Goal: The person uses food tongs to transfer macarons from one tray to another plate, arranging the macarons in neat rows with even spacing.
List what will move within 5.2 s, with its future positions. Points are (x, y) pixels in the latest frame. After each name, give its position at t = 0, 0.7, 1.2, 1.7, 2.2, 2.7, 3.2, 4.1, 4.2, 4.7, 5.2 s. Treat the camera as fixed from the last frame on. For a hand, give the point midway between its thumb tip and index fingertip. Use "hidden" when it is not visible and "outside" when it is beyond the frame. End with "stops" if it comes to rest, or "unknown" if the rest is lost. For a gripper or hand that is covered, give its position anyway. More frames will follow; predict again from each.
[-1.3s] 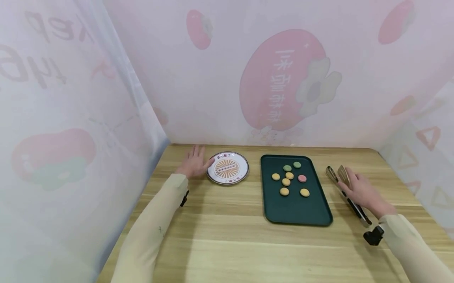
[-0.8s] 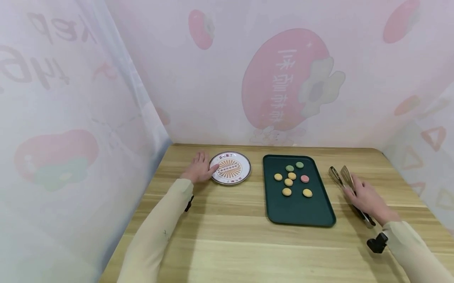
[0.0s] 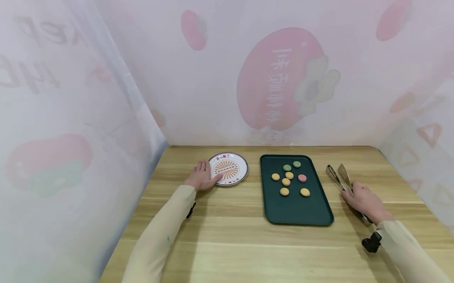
metal food tongs: (350, 193) (350, 192) (349, 184) (341, 180) (332, 180) (326, 180) (321, 179) (319, 177) stops
right hand: (340, 191) (342, 194) (339, 187) (331, 180) (321, 179) (316, 179) (312, 180) stops

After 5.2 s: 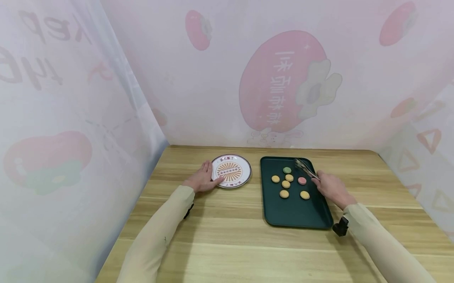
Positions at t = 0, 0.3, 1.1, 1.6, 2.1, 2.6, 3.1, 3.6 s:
metal food tongs: (317, 178) (314, 175) (289, 168) (272, 166) (261, 167) (252, 167) (245, 168) (240, 169)
green macaron: (299, 164) (295, 161) (271, 156) (255, 155) (244, 157) (234, 158) (230, 158) (225, 160)
right hand: (309, 181) (306, 179) (283, 172) (267, 170) (255, 171) (246, 171) (240, 171) (235, 172)

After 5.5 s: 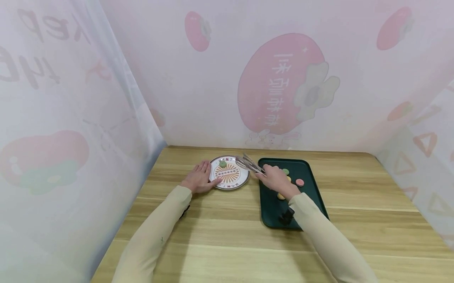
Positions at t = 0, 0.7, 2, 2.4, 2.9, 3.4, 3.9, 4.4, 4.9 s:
metal food tongs: (260, 171) (278, 177) (306, 181) (307, 180) (307, 180) (307, 180) (306, 178) (301, 175) (291, 173)
green macaron: (285, 171) (285, 171) (285, 171) (285, 171) (285, 171) (286, 170) (285, 167) (281, 164) (271, 161)
right hand: (253, 175) (270, 180) (299, 184) (299, 183) (300, 184) (299, 184) (297, 182) (294, 180) (285, 177)

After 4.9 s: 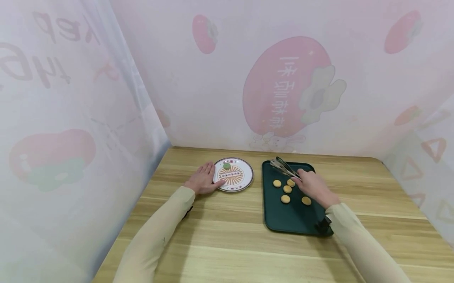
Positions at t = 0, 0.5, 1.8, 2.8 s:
metal food tongs: (295, 176) (284, 173) (258, 172) (249, 169)
green macaron: (275, 164) (265, 162) (242, 163) (234, 162)
right hand: (289, 180) (278, 177) (254, 176) (245, 174)

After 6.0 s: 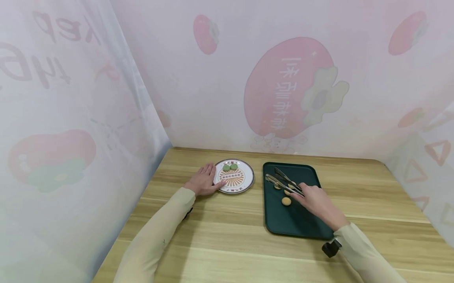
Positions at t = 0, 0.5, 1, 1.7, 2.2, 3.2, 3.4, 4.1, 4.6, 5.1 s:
metal food tongs: (294, 189) (297, 192) (298, 192) (298, 193) (299, 193) (298, 191) (295, 189) (284, 184) (273, 181) (263, 181)
yellow macaron: (277, 186) (277, 186) (277, 186) (277, 186) (278, 184) (277, 181) (274, 178) (264, 173) (253, 171) (244, 171)
right hand: (289, 193) (292, 196) (292, 196) (292, 197) (293, 196) (292, 196) (291, 195) (279, 190) (268, 187) (258, 185)

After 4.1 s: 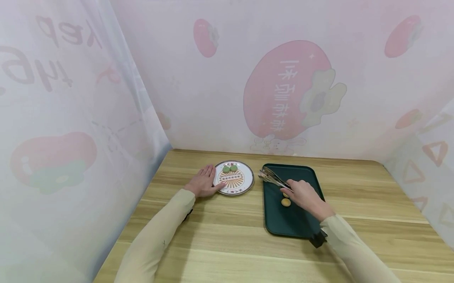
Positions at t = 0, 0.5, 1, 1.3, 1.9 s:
metal food tongs: (284, 185) (273, 182) (263, 182) (257, 180) (251, 181)
yellow macaron: (263, 174) (253, 173) (244, 172) (238, 172) (233, 174)
right hand: (278, 190) (267, 188) (258, 186) (253, 185) (248, 186)

